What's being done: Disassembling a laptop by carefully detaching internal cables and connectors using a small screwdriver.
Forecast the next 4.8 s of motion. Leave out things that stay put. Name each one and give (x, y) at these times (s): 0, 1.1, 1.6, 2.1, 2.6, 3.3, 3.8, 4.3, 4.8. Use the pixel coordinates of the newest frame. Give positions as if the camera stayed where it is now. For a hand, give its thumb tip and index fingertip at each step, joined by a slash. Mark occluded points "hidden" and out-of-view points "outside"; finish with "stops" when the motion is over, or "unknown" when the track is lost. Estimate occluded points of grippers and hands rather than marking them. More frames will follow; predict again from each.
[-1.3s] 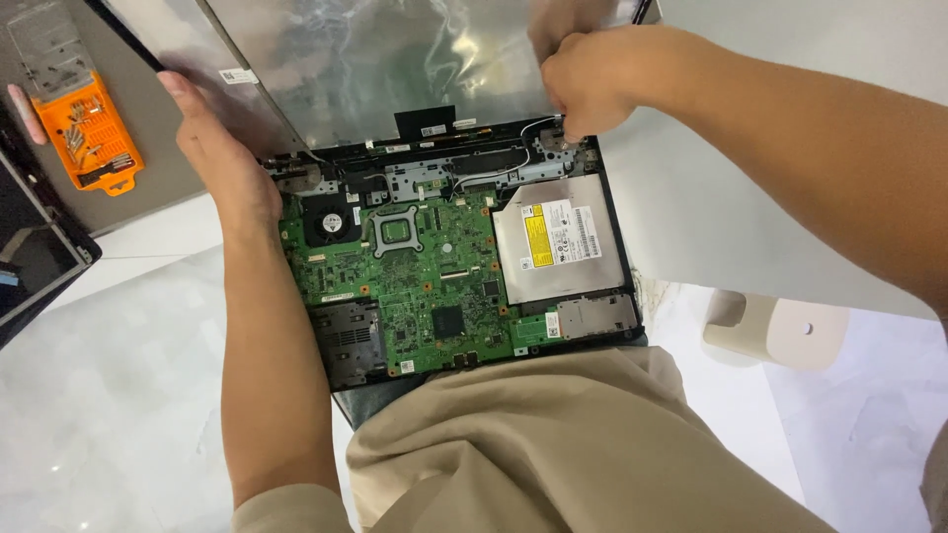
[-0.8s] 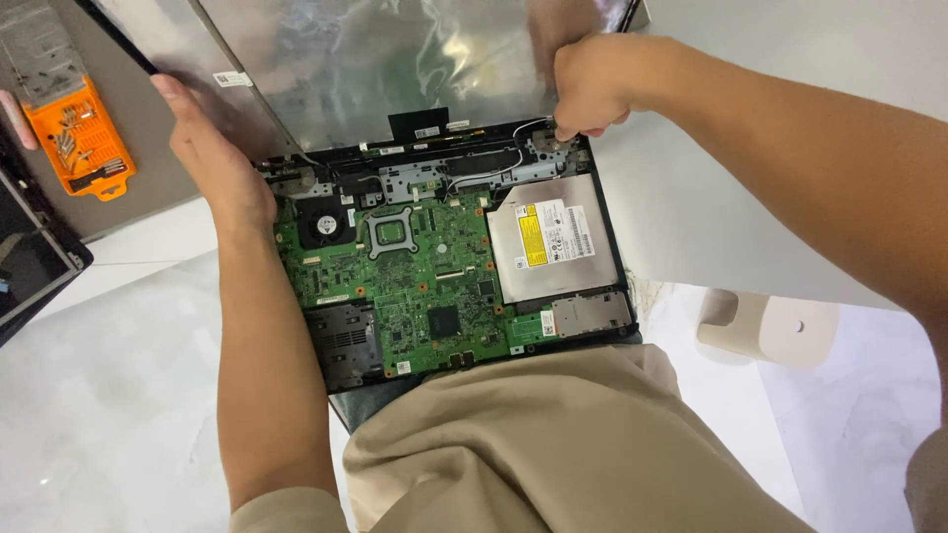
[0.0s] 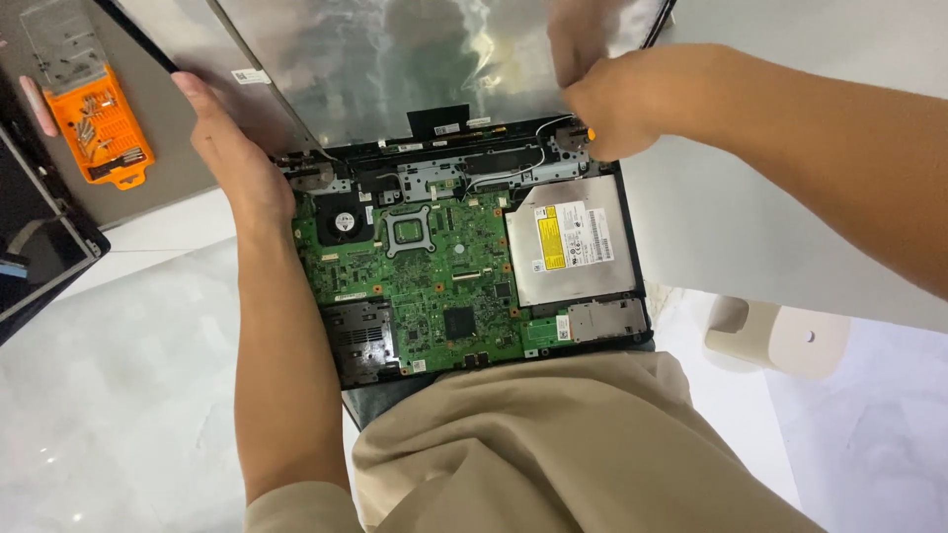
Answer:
small orange screwdriver: (588, 135) (582, 122) (587, 124) (593, 127) (599, 129) (674, 122) (666, 96) (651, 107) (654, 107)
left hand: (179, 83)/(206, 64) (183, 85)/(224, 58) (186, 83)/(211, 48) (187, 81)/(233, 53) (189, 80)/(200, 55) (182, 78)/(202, 76) (219, 69)/(243, 123) (272, 133)/(282, 137) (267, 134)/(281, 128)
right hand: (602, 145)/(615, 128) (592, 131)/(600, 123) (587, 128)/(615, 139) (597, 123)/(619, 142) (598, 123)/(622, 145) (642, 124)/(655, 121) (627, 85)/(630, 82) (623, 83)/(622, 65) (630, 84)/(637, 78)

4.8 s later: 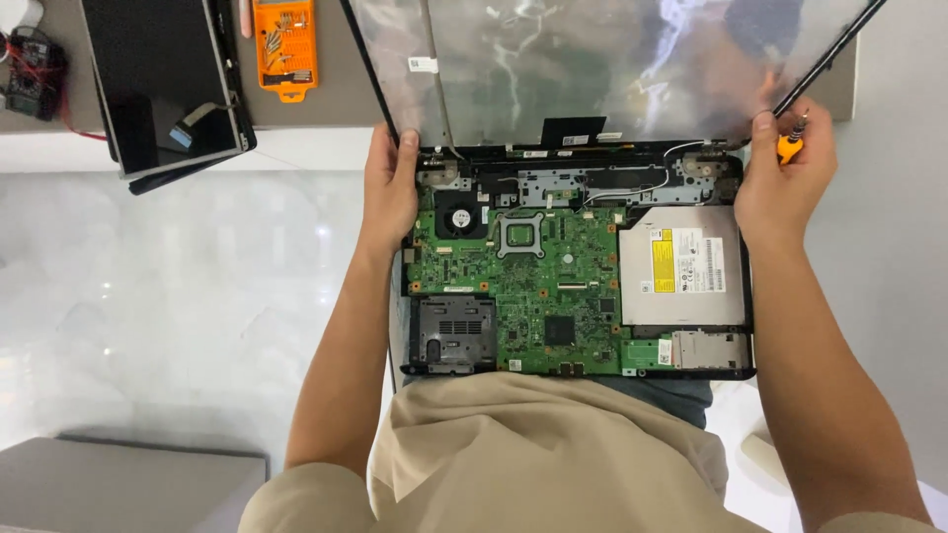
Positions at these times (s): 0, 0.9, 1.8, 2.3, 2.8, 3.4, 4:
small orange screwdriver: (791, 142) (791, 138) (783, 133) (780, 130) (770, 125) (754, 142) (753, 146)
left hand: (409, 132)/(418, 126) (409, 135)/(414, 136) (450, 155)/(424, 125) (453, 154)/(435, 141) (439, 145)/(412, 114) (386, 81)/(392, 99) (423, 171)/(412, 160)
right hand: (767, 116)/(777, 110) (773, 115)/(779, 116) (755, 118)/(763, 101) (749, 119)/(759, 99) (708, 145)/(745, 153) (708, 164)/(728, 145) (708, 175)/(718, 140)

